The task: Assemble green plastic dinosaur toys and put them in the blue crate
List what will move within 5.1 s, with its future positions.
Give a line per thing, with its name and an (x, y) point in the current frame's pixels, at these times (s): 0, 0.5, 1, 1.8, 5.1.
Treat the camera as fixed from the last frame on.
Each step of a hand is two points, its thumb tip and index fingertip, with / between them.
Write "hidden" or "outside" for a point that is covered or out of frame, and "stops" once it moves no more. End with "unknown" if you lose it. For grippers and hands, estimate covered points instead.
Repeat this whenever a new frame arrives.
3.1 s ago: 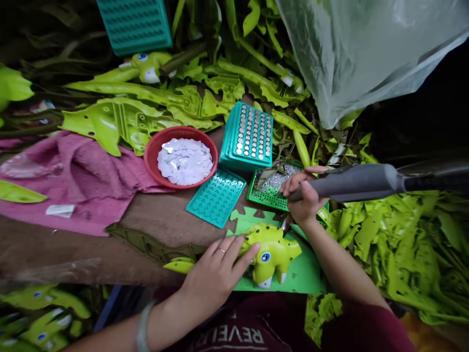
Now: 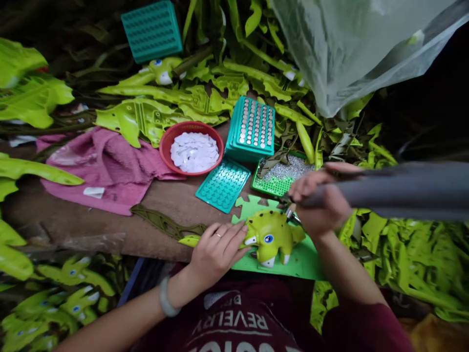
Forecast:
grey electric screwdriver: (388, 193) outside (351, 166) (355, 213) outside
left hand: (249, 241)/(248, 227) (250, 244)/(248, 228) (248, 242)/(246, 227) (231, 250)/(228, 228) unknown
right hand: (326, 193)/(338, 177) (278, 311)/(262, 316) (315, 168)/(312, 164) (335, 203)/(332, 183) (409, 117)/(420, 116)

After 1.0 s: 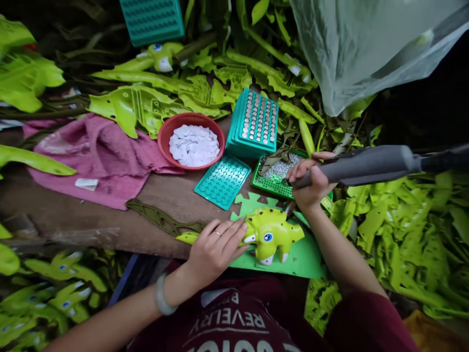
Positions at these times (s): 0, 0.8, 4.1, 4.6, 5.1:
green dinosaur toy with long horn: (267, 233) (265, 233) hidden (249, 232) (245, 240)
grey electric screwdriver: (359, 167) (365, 215) outside stops
left hand: (247, 240)/(246, 226) (230, 248)/(227, 225) unknown
right hand: (321, 168)/(317, 163) (346, 204)/(342, 183) (410, 122)/(420, 121) unknown

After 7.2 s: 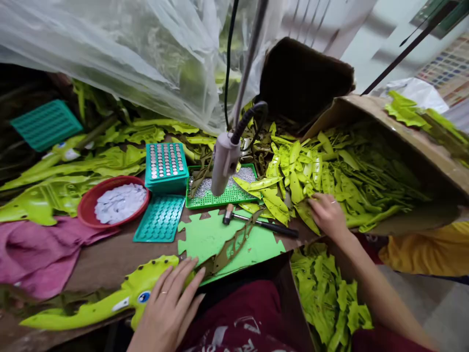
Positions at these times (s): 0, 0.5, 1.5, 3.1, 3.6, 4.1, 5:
green dinosaur toy with long horn: (147, 288) (130, 310) (113, 307) hidden (125, 305) (120, 311) (127, 306)
dark olive plastic tail piece: (229, 249) (217, 258) (234, 241) hidden (209, 264) (228, 254) (243, 252)
green tail shell half: hidden hidden hidden (329, 188) (266, 254) (244, 263) (242, 261)
left hand: (197, 291)/(205, 271) (216, 254)/(213, 254) (163, 319)/(181, 281) unknown
right hand: (308, 207)/(305, 207) (226, 262)/(219, 248) (202, 291)/(188, 289) (327, 202)/(325, 197) (261, 265)/(257, 243) (244, 271)/(241, 253) (233, 279)/(235, 259)

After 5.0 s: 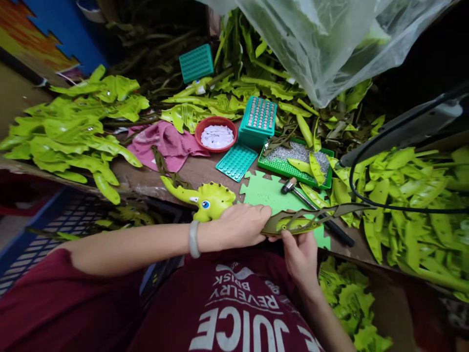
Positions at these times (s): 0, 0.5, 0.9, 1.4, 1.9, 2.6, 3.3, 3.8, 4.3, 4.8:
green dinosaur toy with long horn: (209, 201) (212, 200) (215, 195) (208, 198) (216, 195) (218, 195) (218, 193) (215, 196) (216, 185) (217, 179)
dark olive plastic tail piece: (300, 219) (293, 224) (288, 219) (276, 220) (284, 234) (286, 230) (286, 226) (283, 230) hidden hidden
green tail shell half: (297, 225) (294, 228) (289, 222) (278, 221) (288, 234) (288, 231) (287, 227) (285, 232) hidden hidden
green tail shell half with screw holes: hidden hidden hidden hidden hidden (328, 170) (308, 197) (309, 208) (270, 219) (271, 217)
left hand: (268, 236)/(263, 221) (255, 227)/(261, 223) (257, 223)/(264, 215) (249, 218)/(259, 210) (259, 232)/(264, 228) (259, 232)/(263, 228) (260, 230)/(270, 223) (258, 231)/(262, 221) (261, 221)/(260, 217) (271, 222)/(269, 208)
right hand: (285, 232)/(289, 221) (302, 224)/(290, 241) (312, 231)/(315, 243) (353, 180)/(344, 172) (306, 225)/(293, 203) (324, 166)/(327, 168) (303, 200)/(304, 197) (312, 208)/(308, 211) (266, 230)/(267, 206) (263, 234)/(273, 214)

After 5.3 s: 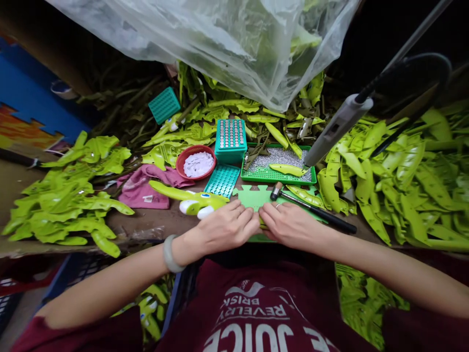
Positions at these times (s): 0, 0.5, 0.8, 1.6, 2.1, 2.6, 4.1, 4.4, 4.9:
green dinosaur toy with long horn: (203, 202) (199, 190) (190, 183) (210, 216) (210, 214) (210, 214) (199, 218) stops
grey electric screwdriver: (337, 128) (337, 128) (337, 128) (334, 114) (364, 127) (342, 136) (313, 140) (316, 138) (292, 204)
dark olive plastic tail piece: hidden hidden (267, 212) (282, 213) (262, 221) (262, 221) (269, 210) (270, 212) (272, 207)
green tail shell half with screw holes: (262, 224) (263, 213) (268, 207) (276, 220) (269, 216) stops
green pointed plastic shell: (288, 170) (288, 170) (288, 170) (288, 170) (293, 169) (299, 158) (283, 154) stops
left hand: (256, 224)/(255, 218) (254, 211)/(247, 211) (252, 210)/(240, 206) (259, 228)/(264, 222) (284, 179)/(299, 160) (292, 166)/(303, 153) (248, 230)/(261, 221) (255, 230)/(263, 218) (253, 230)/(263, 218)
right hand: (261, 225)/(265, 220) (262, 218)/(268, 208) (285, 222)/(293, 214) (306, 136)/(322, 118) (334, 148)/(342, 132) (314, 150)/(323, 139) (295, 150)/(299, 145) (301, 151)/(306, 144) (284, 217)/(287, 190)

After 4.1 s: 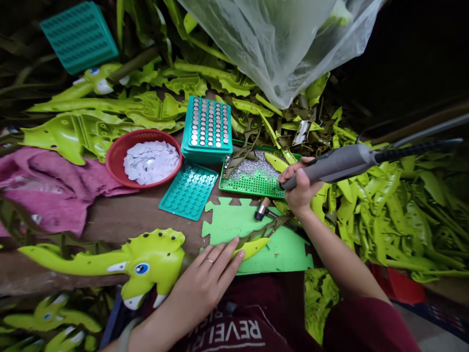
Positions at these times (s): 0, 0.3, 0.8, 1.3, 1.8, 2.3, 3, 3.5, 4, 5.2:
green dinosaur toy with long horn: (145, 266) (145, 275) (145, 275) (145, 273) (172, 263) (172, 262) (165, 267) (167, 262) (169, 267) (171, 264)
grey electric screwdriver: (331, 167) (348, 177) (329, 305) (304, 319) (326, 164) (318, 164) (279, 351) (311, 173) (317, 177) (318, 168)
dark olive plastic tail piece: (253, 236) (253, 237) (257, 233) (257, 233) (270, 235) (260, 241) (258, 240) (257, 239) (258, 239) (259, 236)
green tail shell half with screw holes: (251, 248) (252, 249) (252, 247) (253, 245) (269, 244) (264, 247) (257, 250) (258, 249) (260, 248) (261, 246)
left hand: (225, 269)/(242, 253) (234, 265)/(246, 248) (232, 268)/(245, 249) (232, 271)/(245, 249) (252, 266)/(261, 251) (233, 267)/(250, 252) (230, 261)/(239, 252) (237, 263)/(240, 250) stops
right hand: (298, 169)/(301, 161) (314, 180)/(320, 168) (295, 297)/(305, 256) (253, 286)/(262, 290) (302, 168)/(311, 159) (292, 167)/(302, 159) (237, 318)/(235, 329) (295, 173)/(304, 165) (301, 178)/(311, 169) (302, 167)/(307, 159)

